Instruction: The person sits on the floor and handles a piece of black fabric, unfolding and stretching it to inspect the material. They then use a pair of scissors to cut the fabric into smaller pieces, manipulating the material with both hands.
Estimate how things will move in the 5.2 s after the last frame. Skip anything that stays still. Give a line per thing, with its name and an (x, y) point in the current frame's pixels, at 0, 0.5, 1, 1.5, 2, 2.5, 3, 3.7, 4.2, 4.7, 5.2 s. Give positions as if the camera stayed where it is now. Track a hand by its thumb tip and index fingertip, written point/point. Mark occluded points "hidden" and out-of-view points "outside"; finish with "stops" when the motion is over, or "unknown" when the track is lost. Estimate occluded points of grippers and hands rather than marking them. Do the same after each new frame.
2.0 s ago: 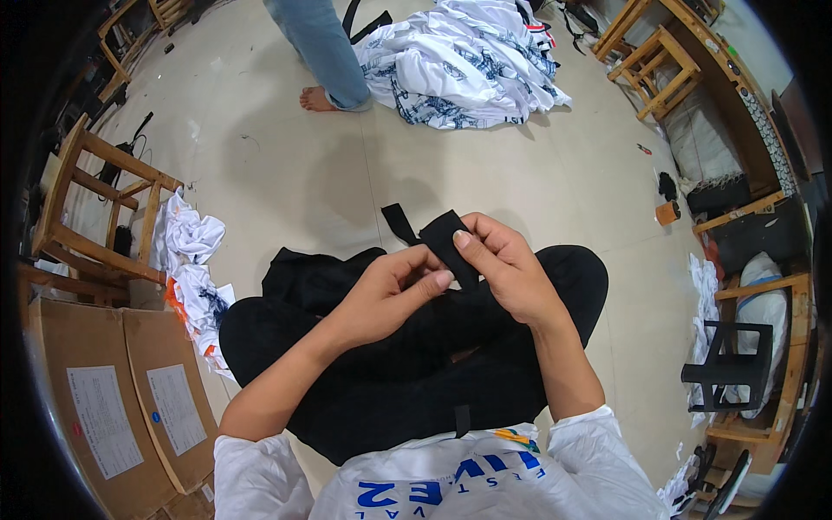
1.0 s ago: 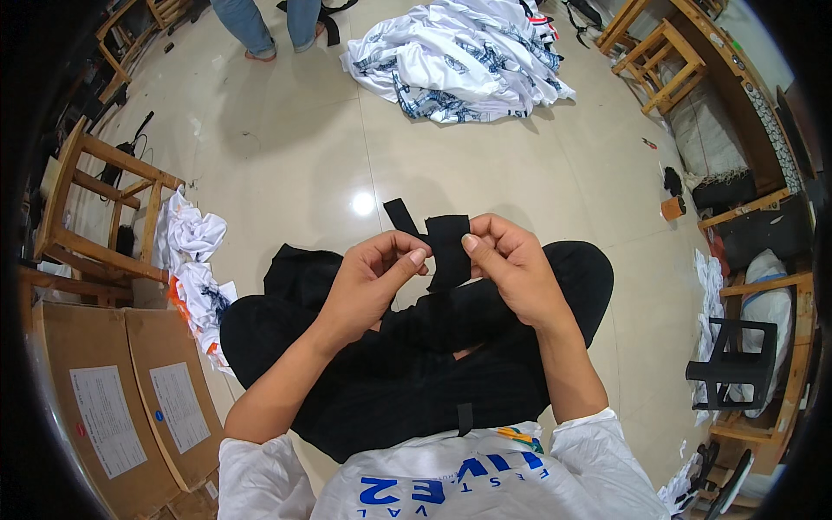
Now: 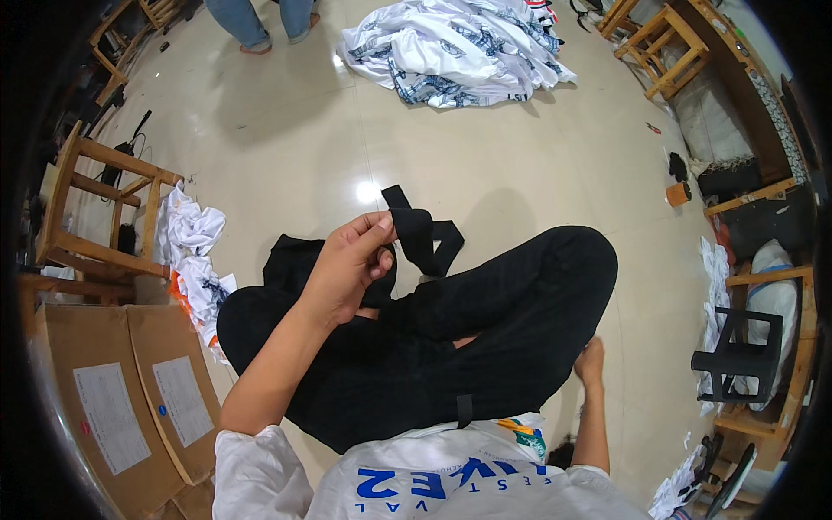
black fabric strip: (416, 237) (412, 229) (414, 227) (410, 218) (416, 219) (415, 229) (420, 231) (392, 251) stops
large black fabric piece: (302, 268) (375, 277) (375, 276) (373, 277) (372, 278) (307, 266) (302, 268) (299, 266) (322, 278) (347, 279) (342, 273)
black tailor's scissors: hidden hidden (643, 320) (432, 341) (423, 319) (454, 301) (442, 297) (437, 287) (379, 213) (448, 176) (479, 185)
left hand: (389, 218)/(395, 228) (374, 218)/(384, 205) (377, 225)/(380, 200) (374, 227)/(378, 193) (387, 230)/(388, 203) (395, 235)/(390, 205) (381, 228)/(388, 197) (375, 232)/(368, 181) (343, 195)/(328, 147) (369, 268)/(369, 247) (363, 230)/(350, 240)
right hand: (584, 337)/(585, 334) (562, 369)/(566, 365) (613, 348)/(612, 341) (436, 395)/(448, 395) (422, 359)/(438, 371) (437, 345)/(447, 348) (446, 328)/(439, 353) (430, 308)/(429, 325) (346, 252)/(350, 256) (410, 203)/(410, 207) (436, 199)/(445, 210)

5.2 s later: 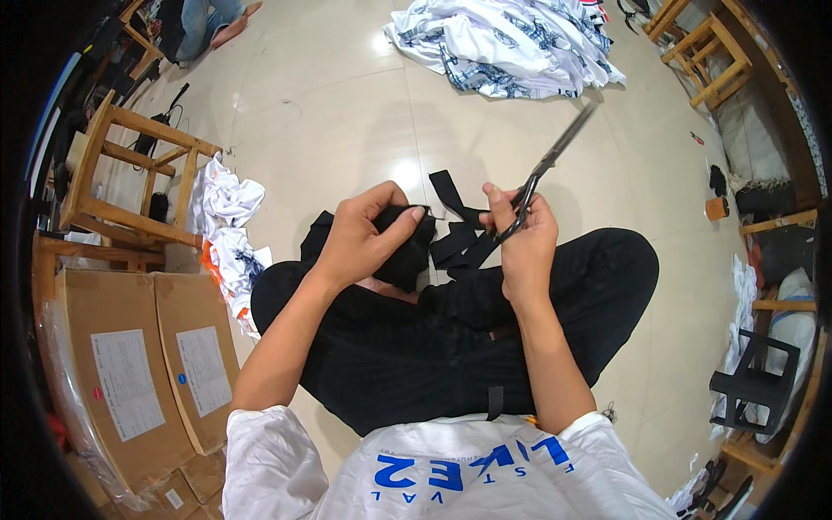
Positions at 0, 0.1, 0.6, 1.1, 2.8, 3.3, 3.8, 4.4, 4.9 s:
large black fabric piece: (393, 255) (387, 251) (399, 245) (403, 260) (380, 267) (378, 259) (383, 265) (385, 272) (386, 272)
black tailor's scissors: (536, 178) (522, 179) (494, 182) (467, 249) (484, 295) (466, 306) (462, 295) (464, 297) (482, 296)
left hand: (416, 212)/(400, 222) (410, 202)/(396, 213) (413, 200)/(414, 211) (420, 206)/(425, 223) (404, 234)/(404, 224) (411, 215)/(406, 201) (421, 231)/(432, 206) (426, 235)/(432, 240) (428, 235)/(427, 245)
right hand: (492, 188)/(499, 200) (471, 208)/(483, 214) (446, 220)/(459, 215) (438, 291)/(447, 292) (486, 352)/(482, 343) (479, 357)/(478, 354) (466, 348)/(471, 348) (469, 346)/(476, 348) (482, 335)/(490, 343)

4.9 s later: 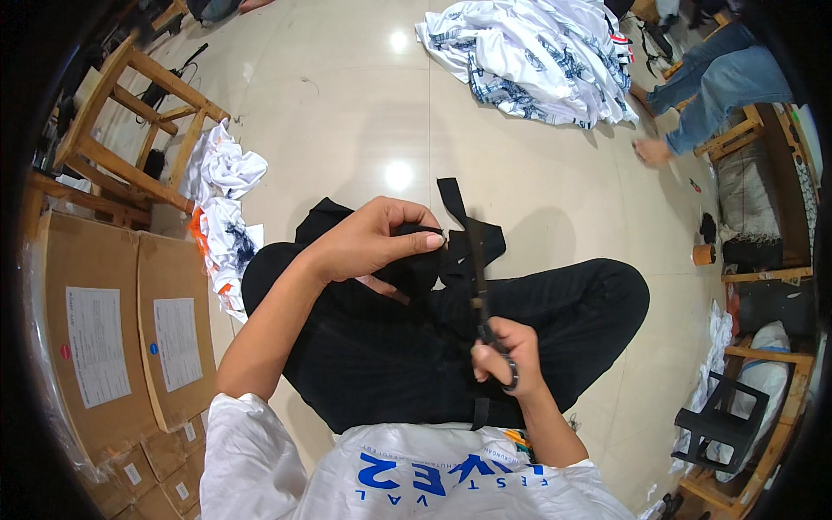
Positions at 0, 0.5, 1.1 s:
black tailor's scissors: (481, 307) (648, 343) hidden
right hand: (477, 344)/(483, 353) (635, 347)/(631, 360) (566, 361)/(569, 361)

